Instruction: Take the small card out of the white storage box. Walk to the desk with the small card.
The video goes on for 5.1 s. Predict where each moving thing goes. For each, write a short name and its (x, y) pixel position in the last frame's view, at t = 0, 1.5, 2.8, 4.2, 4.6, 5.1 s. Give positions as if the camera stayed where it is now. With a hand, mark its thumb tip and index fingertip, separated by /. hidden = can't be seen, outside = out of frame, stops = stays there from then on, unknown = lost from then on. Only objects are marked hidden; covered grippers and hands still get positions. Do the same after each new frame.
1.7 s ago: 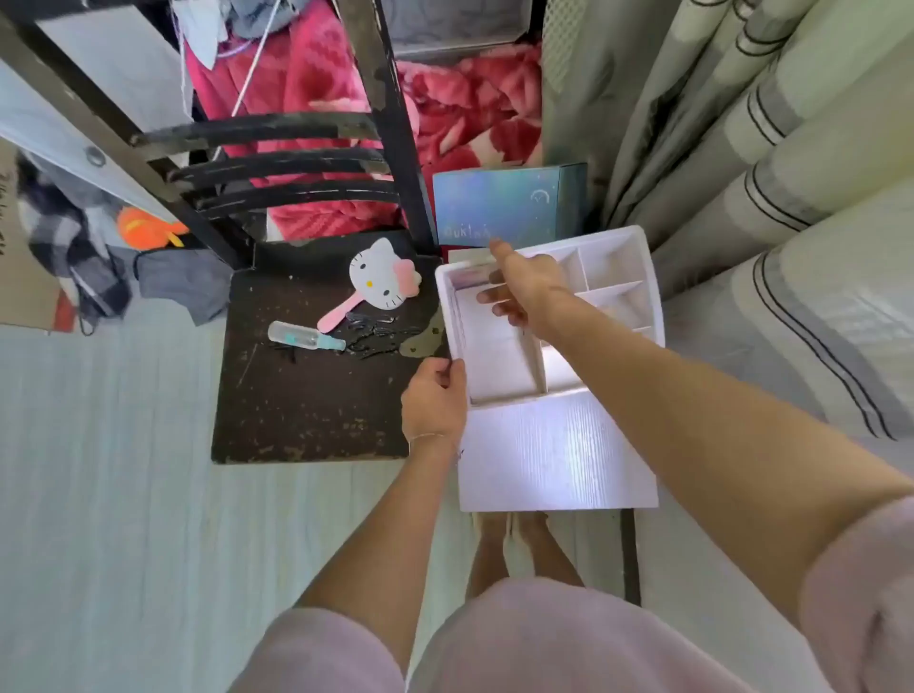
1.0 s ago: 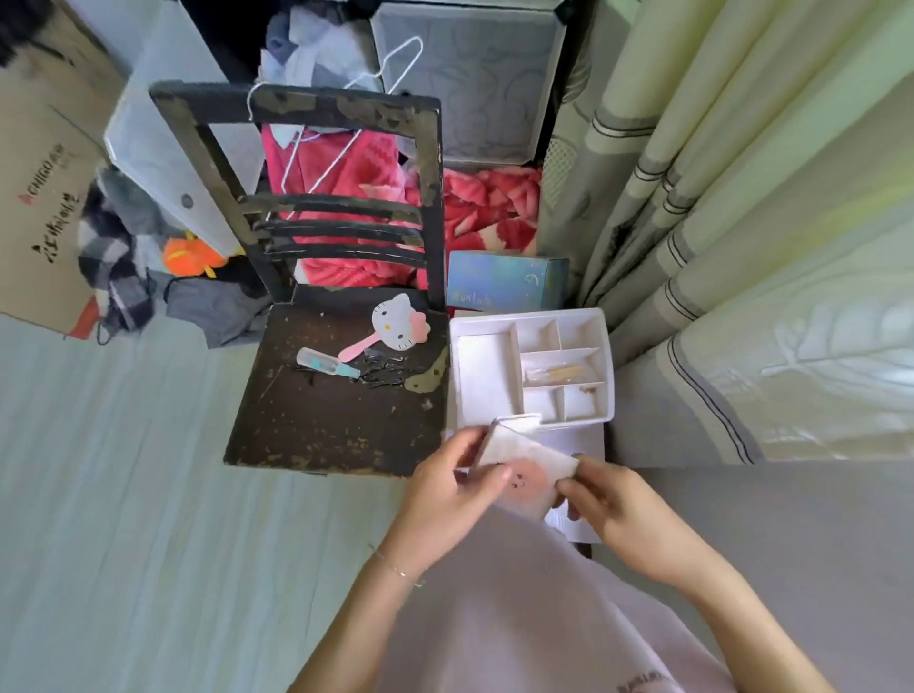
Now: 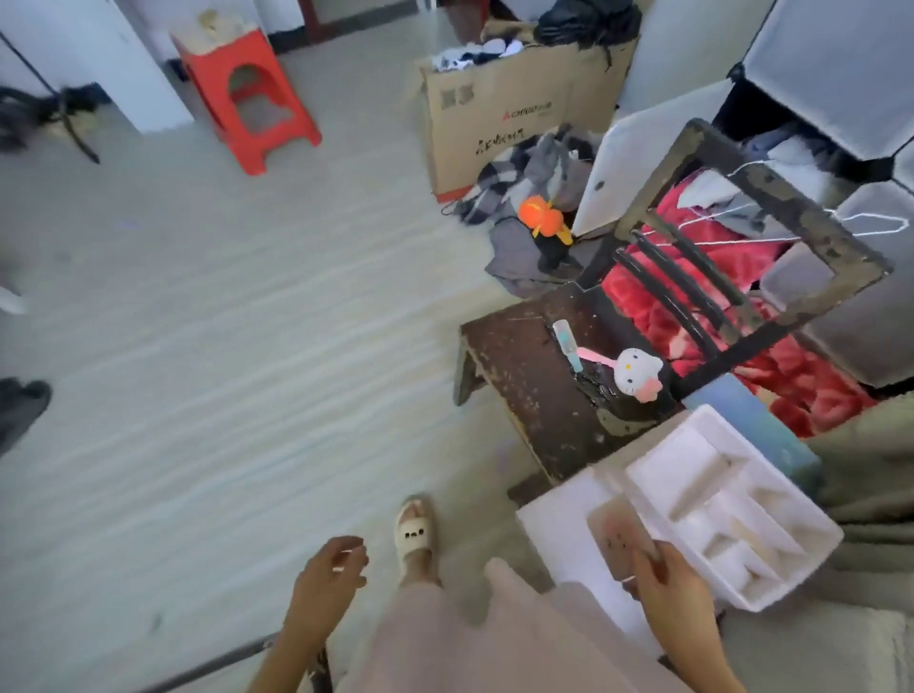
small pink-and-white folding card: (623, 540) (249, 181) (98, 13) outside outside outside
left hand: (361, 547)/(365, 544) (98, 251)/(107, 249) outside outside outside outside
right hand: (635, 551)/(631, 557) (255, 176)/(249, 181) (100, 9)/(92, 8) outside outside outside

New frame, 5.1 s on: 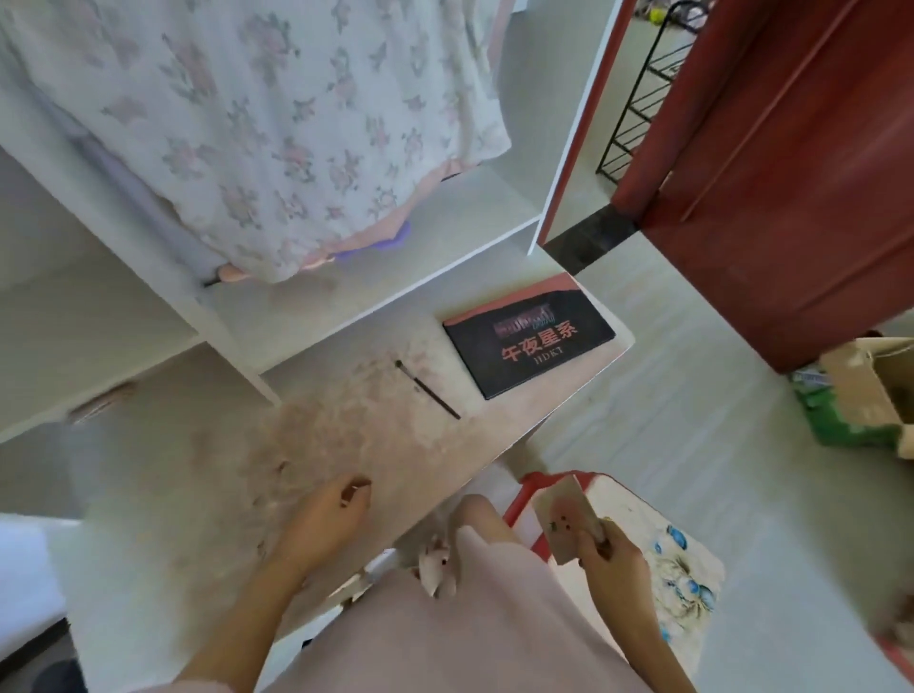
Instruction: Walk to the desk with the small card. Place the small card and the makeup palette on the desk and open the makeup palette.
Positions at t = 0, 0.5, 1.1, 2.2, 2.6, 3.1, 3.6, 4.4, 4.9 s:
small pink-and-white folding card: (567, 519) (517, 369) (418, 335) (466, 365) (400, 411) (342, 418) (370, 418) stops
black eyeshadow palette: (528, 336) (528, 336) (528, 336) (528, 336) (528, 336) (528, 336) (538, 331) (552, 340) (541, 359)
left hand: (366, 489)/(377, 488) (370, 422)/(379, 416) (408, 399)/(376, 405) (457, 392)/(462, 381) (375, 414)/(387, 407) (323, 413)/(290, 422) (469, 384)/(461, 370) (478, 339)/(490, 332) (450, 350)/(423, 334)
right hand: (580, 530)/(575, 550) (524, 359)/(526, 372) (430, 318)/(429, 327) (484, 344)/(470, 350) (473, 358)/(466, 363) (472, 365)/(450, 355) (510, 388)/(474, 341) (491, 303)/(475, 303) (495, 347)/(471, 326)

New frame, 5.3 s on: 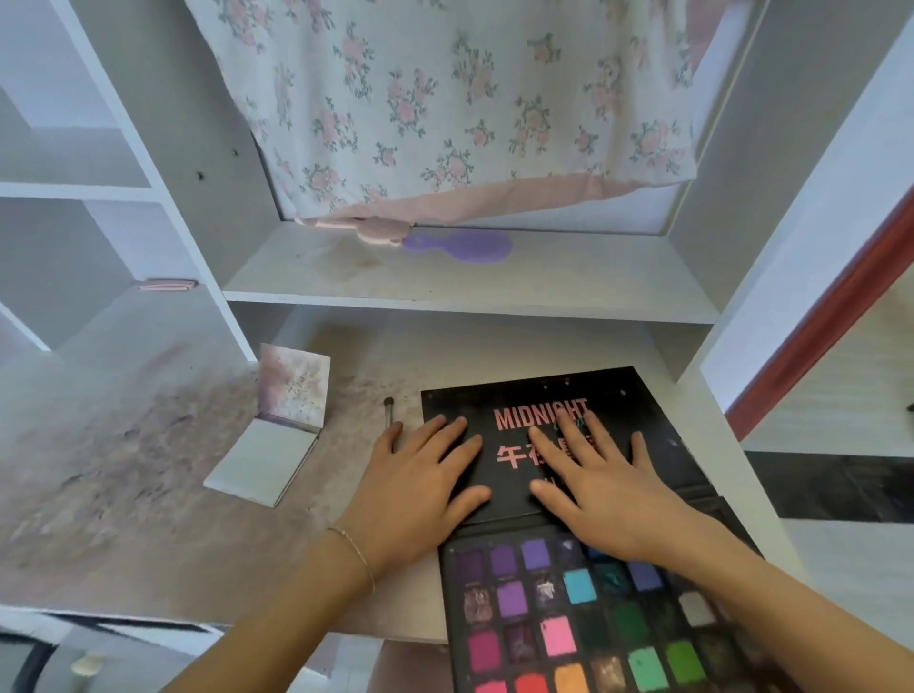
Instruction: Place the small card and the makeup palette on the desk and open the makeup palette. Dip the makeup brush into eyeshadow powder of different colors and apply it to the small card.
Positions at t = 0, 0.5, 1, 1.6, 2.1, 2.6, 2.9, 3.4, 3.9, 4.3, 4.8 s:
small pink-and-white folding card: (280, 426) (280, 426) (283, 423) (304, 435) (391, 461) (388, 471) stops
black eyeshadow palette: (583, 520) (554, 440) stops
thin black makeup brush: (388, 421) (388, 421) (380, 463) (388, 437) (539, 452) (539, 418) (515, 419) (501, 446) (503, 444) (500, 445) (423, 436)
left hand: (488, 479)/(481, 421) (456, 400)/(458, 370) (269, 455)/(244, 425) (311, 488)/(273, 430) (408, 491)/(366, 441) (358, 435)/(363, 421) (353, 434)/(355, 450) (352, 437)/(355, 441) (351, 435)/(355, 445) (349, 434)/(356, 446) (342, 433)/(349, 429)
right hand: (528, 478)/(530, 417) (507, 395)/(512, 358) (360, 430)/(400, 436) (391, 405)/(383, 423) (547, 414)/(527, 407) (502, 415)/(495, 421) (493, 413)/(467, 434) (473, 448)/(467, 455) (473, 450)/(468, 463) (472, 452)/(466, 462) (404, 443)/(393, 448)

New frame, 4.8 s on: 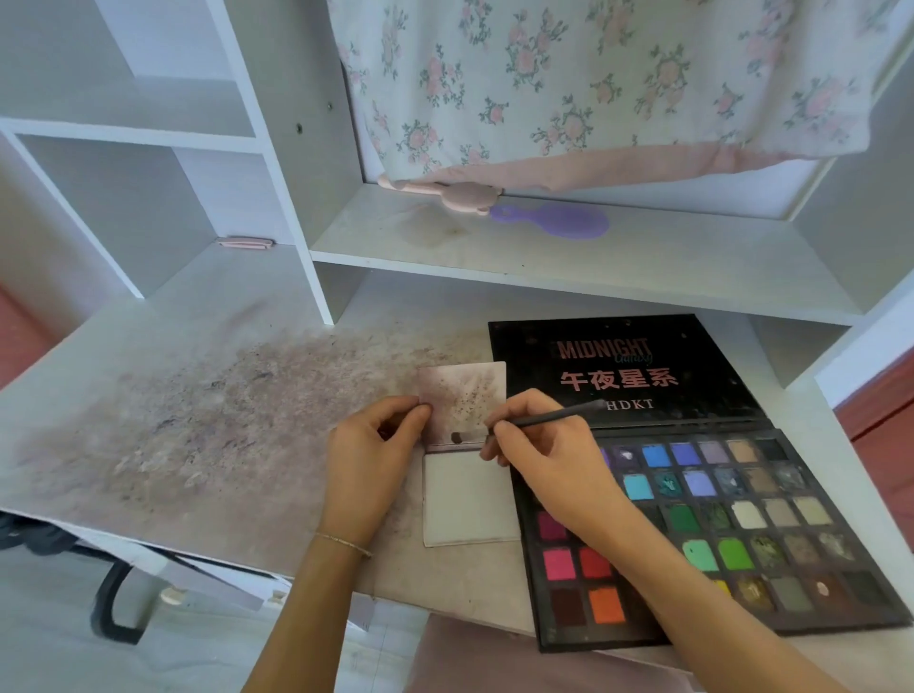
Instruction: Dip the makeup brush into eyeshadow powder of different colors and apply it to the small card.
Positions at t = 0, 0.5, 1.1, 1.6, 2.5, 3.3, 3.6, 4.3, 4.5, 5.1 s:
thin black makeup brush: (530, 420) (492, 424) (488, 426) (487, 430) (487, 428) (598, 392) (667, 436) (651, 445) (647, 445) (549, 413)
right hand: (491, 424)/(483, 428) (459, 428)/(460, 437) (453, 432)/(455, 439) (451, 436)/(452, 443) (453, 434)/(452, 441) (557, 394)/(535, 385) (608, 431)/(596, 430) (599, 446)/(597, 454) (599, 445)/(601, 454) (508, 422)/(507, 420)

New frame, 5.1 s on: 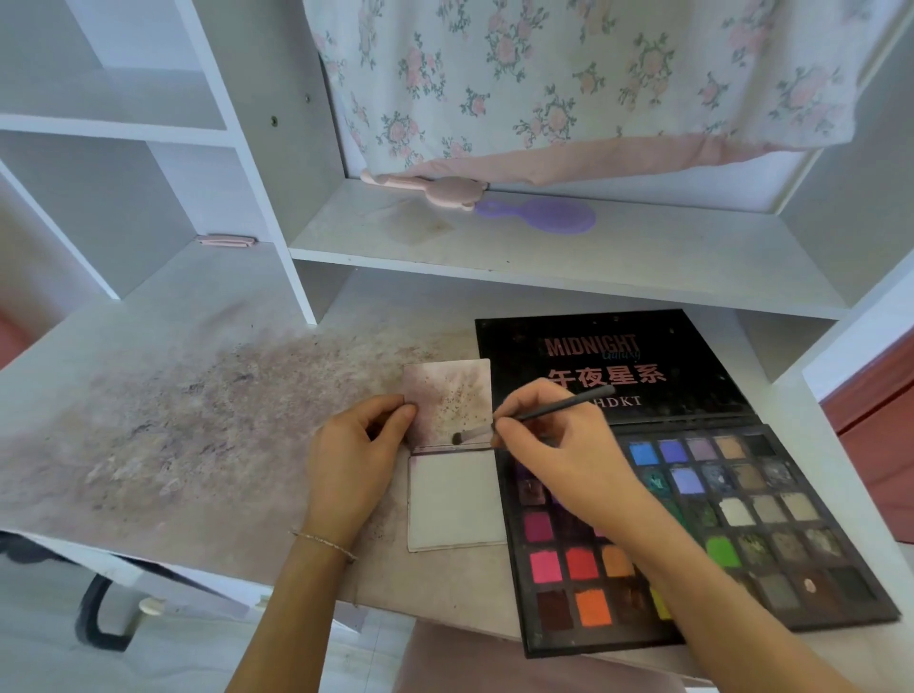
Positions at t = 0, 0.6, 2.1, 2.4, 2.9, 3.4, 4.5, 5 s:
thin black makeup brush: (534, 413) (487, 427) (484, 431) (484, 430) (485, 432) (493, 421) (657, 419) (645, 420)
right hand: (492, 422)/(491, 420) (459, 427)/(455, 433) (453, 436)/(451, 440) (454, 434)/(451, 439) (455, 435)/(453, 440) (461, 424)/(456, 427) (614, 426)/(603, 433) (606, 428)/(598, 442)

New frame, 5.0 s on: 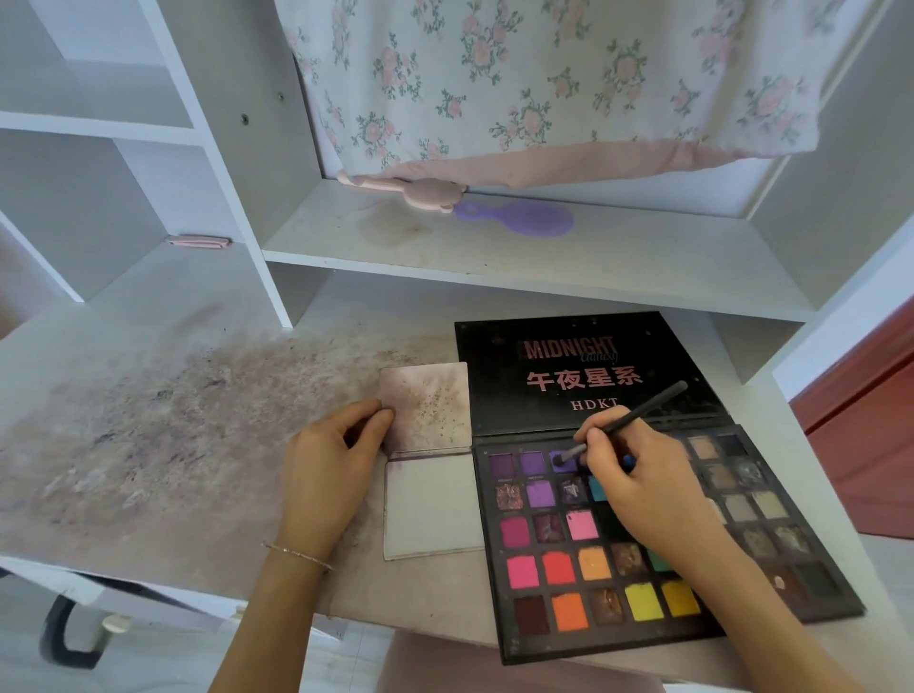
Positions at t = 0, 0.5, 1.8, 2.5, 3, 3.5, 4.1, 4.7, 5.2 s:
thin black makeup brush: (621, 423) (629, 414) (470, 433) (469, 432) (468, 434) (468, 433) (488, 419) (693, 438) (669, 434)
right hand: (583, 431)/(575, 445) (586, 419)/(575, 429) (437, 442)/(435, 447) (436, 440)/(434, 447) (437, 441)/(434, 447) (435, 441)/(433, 447) (452, 423)/(441, 422) (632, 424)/(629, 418) (617, 437)/(610, 440)

